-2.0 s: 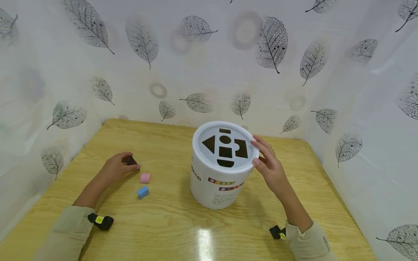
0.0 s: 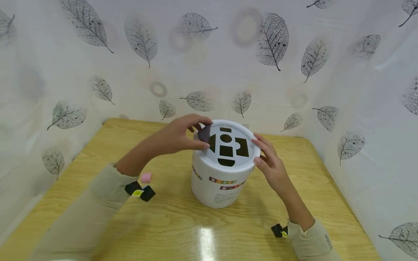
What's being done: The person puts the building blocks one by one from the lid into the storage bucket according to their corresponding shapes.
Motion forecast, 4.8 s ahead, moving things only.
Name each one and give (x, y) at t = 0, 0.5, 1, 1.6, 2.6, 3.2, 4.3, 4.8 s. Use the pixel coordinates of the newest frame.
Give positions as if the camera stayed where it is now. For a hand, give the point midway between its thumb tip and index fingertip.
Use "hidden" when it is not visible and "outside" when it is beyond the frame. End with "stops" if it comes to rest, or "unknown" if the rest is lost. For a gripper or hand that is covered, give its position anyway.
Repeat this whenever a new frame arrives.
dark brown triangular block: (204, 134) (211, 139) (211, 140) hidden hidden hidden hidden hidden
blue rectangular block: (144, 192) (144, 192) (144, 192) (144, 192) (144, 192) (145, 190) (162, 161) (188, 133)
left hand: (209, 135) (216, 141) (216, 141) (193, 134) (146, 183) (146, 189) (162, 162) (188, 133)

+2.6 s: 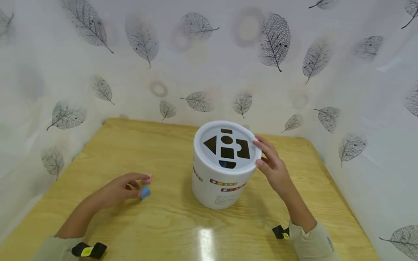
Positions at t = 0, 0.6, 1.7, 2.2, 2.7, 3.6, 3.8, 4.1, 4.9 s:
blue rectangular block: (145, 193) (145, 191) (163, 163) (190, 135) (219, 126) (228, 128) hidden hidden hidden
left hand: (147, 184) (146, 190) (162, 163) (189, 135) (217, 126) (226, 128) (226, 128) (215, 126) (161, 160)

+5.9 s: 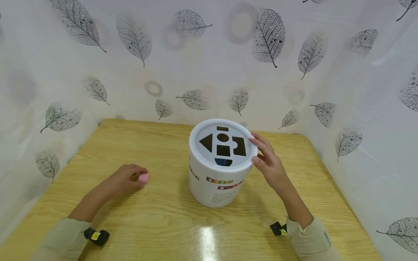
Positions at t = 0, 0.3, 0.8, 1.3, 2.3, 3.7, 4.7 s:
pink half-round block: (144, 178) (144, 178) (146, 176) (146, 177) (181, 182) (146, 196) (150, 184)
left hand: (146, 179) (147, 179) (151, 175) (149, 177) (159, 175) (150, 198) (152, 185)

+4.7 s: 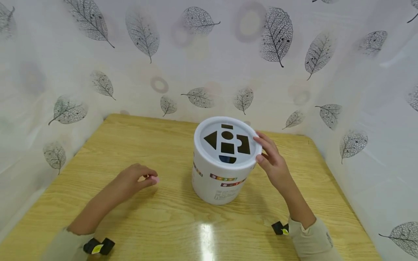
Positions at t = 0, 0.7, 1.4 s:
pink half-round block: (154, 179) (177, 151) (224, 151)
left hand: (156, 181) (178, 152) (224, 151)

